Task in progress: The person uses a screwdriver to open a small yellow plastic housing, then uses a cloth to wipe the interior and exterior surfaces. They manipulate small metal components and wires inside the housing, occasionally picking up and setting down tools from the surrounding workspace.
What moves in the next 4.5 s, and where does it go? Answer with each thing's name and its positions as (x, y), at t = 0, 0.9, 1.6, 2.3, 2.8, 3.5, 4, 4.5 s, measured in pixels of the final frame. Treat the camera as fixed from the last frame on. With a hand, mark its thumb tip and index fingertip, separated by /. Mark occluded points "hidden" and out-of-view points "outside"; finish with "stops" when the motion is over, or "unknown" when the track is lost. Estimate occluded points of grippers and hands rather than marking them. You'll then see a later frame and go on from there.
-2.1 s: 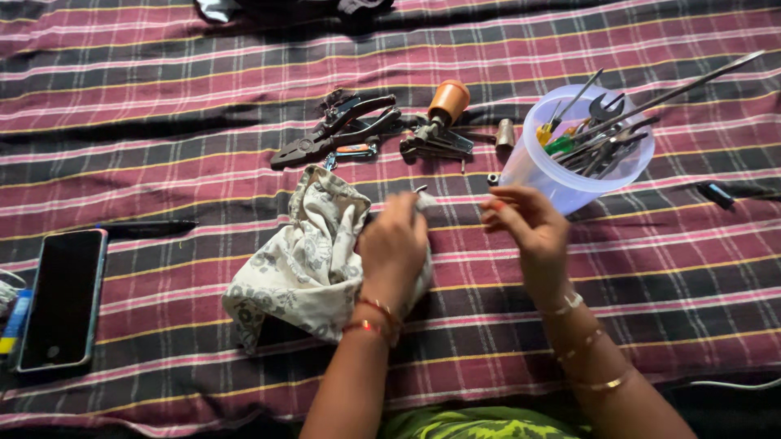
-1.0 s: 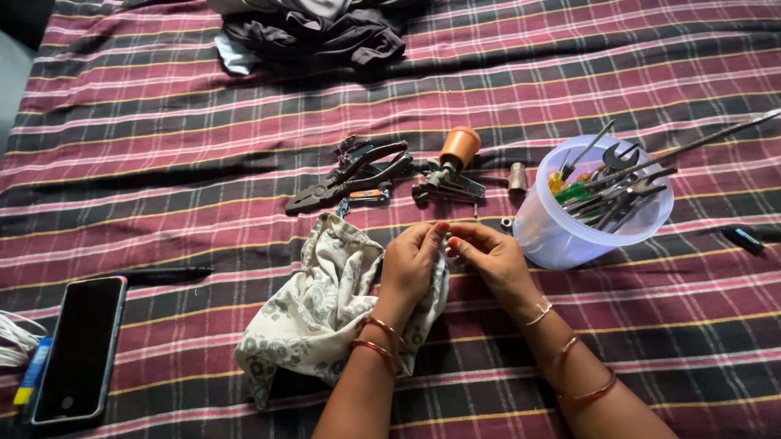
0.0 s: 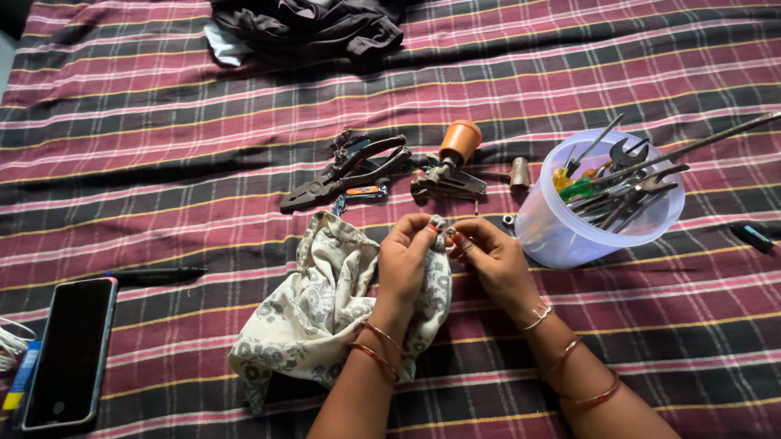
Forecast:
left hand: (432, 226)/(436, 216) (452, 237)/(449, 227) (451, 239)/(449, 231) (447, 240)/(451, 228) (445, 237)/(451, 227) (440, 235)/(447, 230) (436, 242)/(440, 232) (431, 236)/(440, 227)

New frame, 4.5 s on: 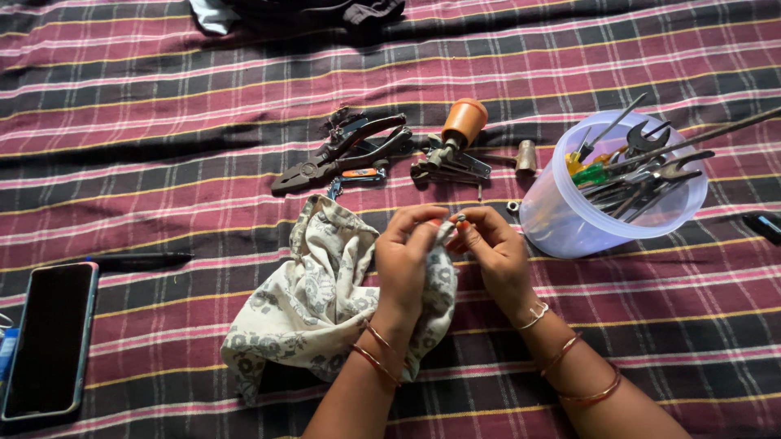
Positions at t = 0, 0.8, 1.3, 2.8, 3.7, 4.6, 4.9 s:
left hand: (433, 223)/(442, 214) (443, 232)/(450, 218) (446, 232)/(452, 219) (447, 219)/(450, 205) (438, 218)/(441, 198) (448, 224)/(449, 205) (428, 218)/(430, 201)

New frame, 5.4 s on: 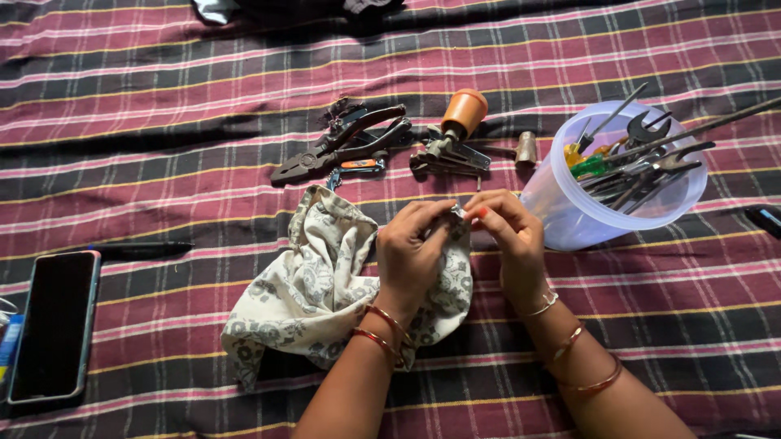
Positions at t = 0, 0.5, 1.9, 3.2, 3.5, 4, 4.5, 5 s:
left hand: (446, 219)/(451, 200) (449, 217)/(448, 194) (448, 210)/(453, 209) (449, 205)/(452, 205) (454, 212)/(459, 204) (462, 218)/(461, 203) (448, 211)/(449, 198) (450, 210)/(452, 206)
right hand: (479, 214)/(473, 217) (463, 214)/(462, 197) (469, 219)/(466, 202) (464, 218)/(461, 199) (472, 211)/(468, 198) (475, 212)/(473, 206) (460, 224)/(462, 197) (468, 218)/(464, 195)

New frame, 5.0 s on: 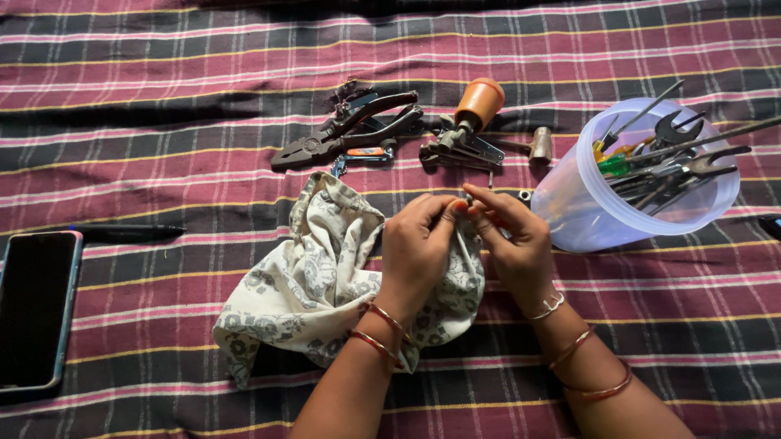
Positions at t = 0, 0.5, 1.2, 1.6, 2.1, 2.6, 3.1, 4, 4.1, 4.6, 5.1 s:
translucent plastic tub of tools: (636, 176) (636, 176) (636, 176) (636, 176) (636, 176) (636, 176) (636, 176) (636, 176) (636, 176) (680, 165) (673, 159)
small metal part: (467, 199) (478, 201) (471, 198) (464, 197) (466, 199) (475, 200) (506, 196) hidden hidden hidden hidden
left hand: (457, 204)/(458, 200) (470, 212)/(473, 208) (464, 217)/(465, 197) (457, 204)/(456, 190) (457, 205)/(461, 197) (470, 210)/(469, 201) (437, 191)/(446, 187) (447, 195)/(454, 191) (445, 194)/(451, 190) (452, 195)/(456, 191) (450, 194)/(458, 192)
right hand: (474, 213)/(470, 189) (488, 205)/(478, 192) (485, 202)/(480, 194) (473, 214)/(472, 192) (469, 218)/(471, 191) (484, 208)/(475, 194) (518, 217)/(523, 201) (500, 241)/(504, 199) (488, 225)/(495, 174) (554, 186)/(584, 136) (574, 174)/(587, 140)

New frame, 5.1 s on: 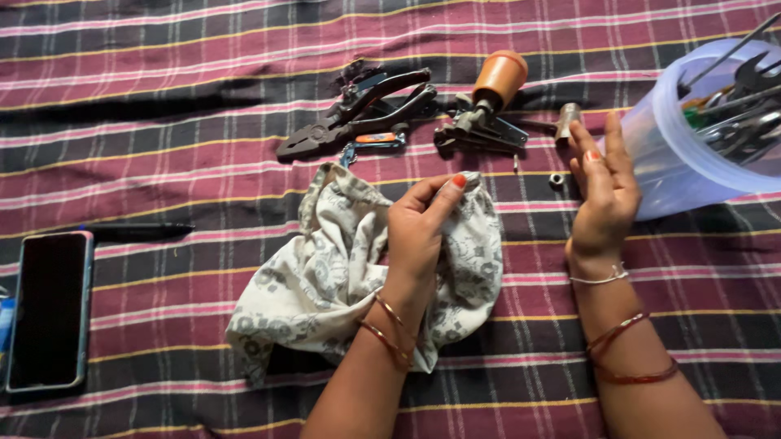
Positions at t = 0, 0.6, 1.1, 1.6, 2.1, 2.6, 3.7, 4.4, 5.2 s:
translucent plastic tub of tools: (702, 134) (685, 141) stops
small metal part: hidden hidden (504, 195) (497, 189) (495, 190) (494, 190) hidden hidden (479, 199)
left hand: (457, 182)/(466, 179) (465, 198)/(454, 213) (487, 219)/(492, 197) (491, 205)/(486, 192) (488, 203)/(487, 189) (492, 206)/(484, 185) (485, 219)/(494, 192) (475, 211)/(486, 192) (467, 210)/(471, 199)
right hand: (591, 154)/(604, 117) (532, 189)/(538, 147) (522, 185)/(516, 167) (517, 192)/(512, 170) (513, 193)/(507, 180) (524, 185)/(511, 185) (501, 200)/(486, 203) (494, 199)/(483, 203) (483, 211)/(473, 195)

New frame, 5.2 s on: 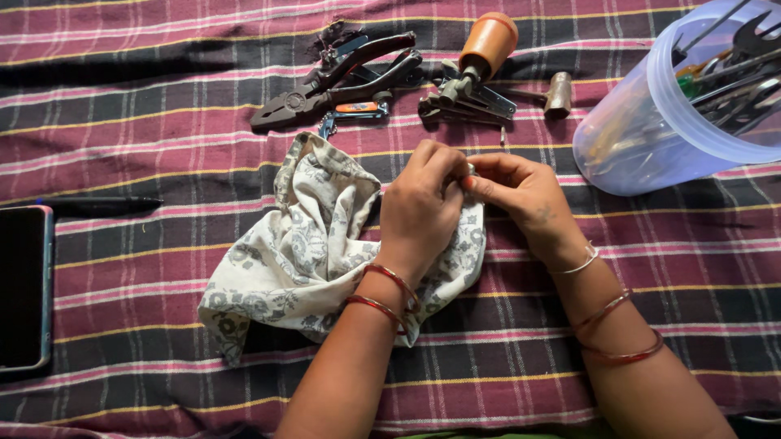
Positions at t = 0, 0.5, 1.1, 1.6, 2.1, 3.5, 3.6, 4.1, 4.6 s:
small metal part: (470, 169) (470, 178) (467, 182) (467, 182) (466, 187) (464, 185) (464, 184) (467, 188) (460, 176)
right hand: (474, 182)/(464, 166) (469, 188)/(465, 179) (464, 197)/(463, 183) (466, 193)/(465, 183) (466, 197)/(463, 184) (465, 199)/(462, 183) (466, 198)/(463, 182) (465, 201)/(462, 186) (471, 190)/(463, 186)

